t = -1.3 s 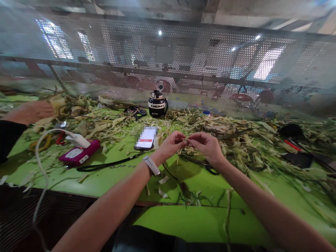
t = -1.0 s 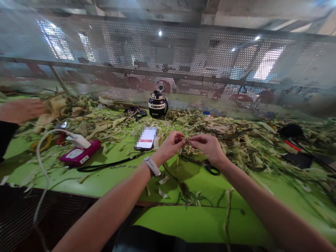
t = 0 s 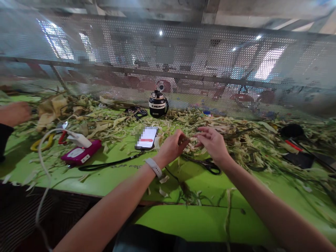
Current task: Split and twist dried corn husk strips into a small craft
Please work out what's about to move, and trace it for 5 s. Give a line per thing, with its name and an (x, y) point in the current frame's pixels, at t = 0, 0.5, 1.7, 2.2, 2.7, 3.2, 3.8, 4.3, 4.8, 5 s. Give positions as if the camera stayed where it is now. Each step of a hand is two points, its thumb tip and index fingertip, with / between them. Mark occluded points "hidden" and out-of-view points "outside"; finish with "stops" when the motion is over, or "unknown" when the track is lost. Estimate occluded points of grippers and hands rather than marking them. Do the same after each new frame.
left hand: (189, 142)/(185, 140) (194, 149)/(191, 143) (197, 148)/(188, 153) (191, 138)/(184, 144) (189, 138)/(184, 140) (193, 145)/(189, 142) (198, 153)/(194, 157) (190, 138)/(190, 143) (189, 136)/(190, 133) (189, 137)/(188, 130)
right hand: (196, 136)/(197, 131) (193, 139)/(193, 141) (193, 136)/(201, 147) (189, 139)/(192, 148) (190, 140)/(192, 147) (194, 137)/(193, 132) (190, 140)/(190, 142) (191, 139)/(201, 147) (193, 139)/(193, 137) (189, 143)/(189, 143)

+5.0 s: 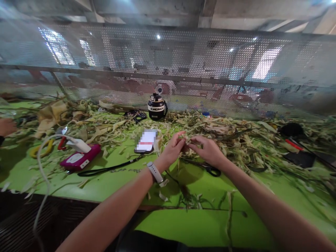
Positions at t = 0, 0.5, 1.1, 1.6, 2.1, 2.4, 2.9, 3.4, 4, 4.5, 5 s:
small twisted corn husk piece: (187, 140) (188, 140) (190, 143) (193, 148) (192, 142) (193, 143) (190, 142) (189, 142) (186, 139) (183, 139) (190, 145)
left hand: (188, 139)/(187, 133) (189, 140)/(185, 129) (195, 146)/(195, 147) (198, 154)/(196, 157) (193, 143)/(189, 150) (195, 145)/(193, 149) (190, 142)/(190, 143) (192, 145)/(187, 145) (185, 138)/(186, 138) (180, 134)/(188, 135) (193, 151)/(193, 149)
right hand: (188, 145)/(188, 145) (191, 140)/(191, 141) (193, 140)/(190, 139) (192, 139)/(191, 142) (190, 140)/(197, 150) (194, 135)/(198, 147) (191, 139)/(196, 149) (193, 138)/(198, 147) (191, 143)/(185, 142) (193, 142)/(189, 142) (194, 144)/(191, 143)

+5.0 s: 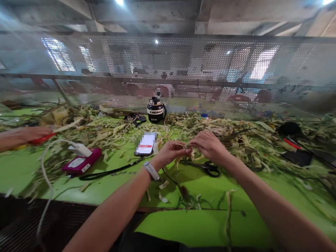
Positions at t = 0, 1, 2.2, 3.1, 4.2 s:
left hand: (191, 153)/(191, 150) (191, 145)/(188, 154) (183, 139)/(189, 150) (185, 142)/(181, 137) (185, 148)/(185, 142)
right hand: (192, 145)/(189, 145) (195, 141)/(188, 144) (191, 140)/(190, 146) (185, 146)/(187, 153) (186, 148)/(188, 147)

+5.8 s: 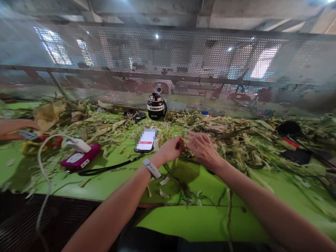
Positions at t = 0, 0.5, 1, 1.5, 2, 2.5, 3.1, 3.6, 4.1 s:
left hand: (187, 148)/(186, 146) (186, 142)/(184, 135) (189, 140)/(188, 137) (191, 143)/(187, 138) (183, 139)/(178, 135) (190, 148)/(189, 144) (192, 144)/(186, 141) (190, 143)/(187, 139) (194, 148)/(190, 142)
right hand: (189, 147)/(184, 146) (190, 142)/(190, 143) (191, 142)/(189, 130) (191, 141)/(190, 132) (188, 149)/(181, 143) (190, 142)/(188, 142) (195, 134)/(192, 135) (192, 141)/(193, 138) (192, 145)/(192, 145)

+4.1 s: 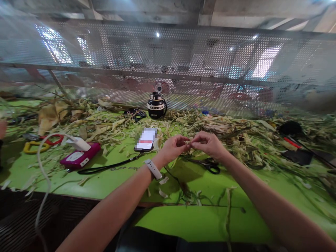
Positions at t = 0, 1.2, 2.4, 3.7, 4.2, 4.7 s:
left hand: (195, 148)/(190, 142) (192, 143)/(193, 142) (192, 144)/(193, 144) (183, 145)/(182, 151) (183, 136)/(186, 146) (189, 140)/(187, 147)
right hand: (192, 144)/(192, 145) (192, 140)/(195, 136) (192, 141)/(195, 134) (195, 136)/(197, 142) (193, 137)/(195, 145) (192, 136)/(195, 145)

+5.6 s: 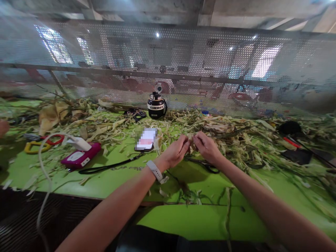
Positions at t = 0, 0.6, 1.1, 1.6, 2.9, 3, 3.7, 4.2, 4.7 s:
small twisted corn husk piece: (191, 139) (194, 145) (196, 145) (195, 145) (196, 145) (195, 145) (192, 137) (193, 139) (188, 134)
left hand: (190, 144)/(188, 147) (195, 150)/(195, 154) (196, 149)/(193, 157) (195, 150)/(194, 158) (196, 153)/(193, 160) (195, 151)/(192, 158) (191, 143)/(191, 145) (193, 143)/(193, 150) (188, 137)/(187, 141)

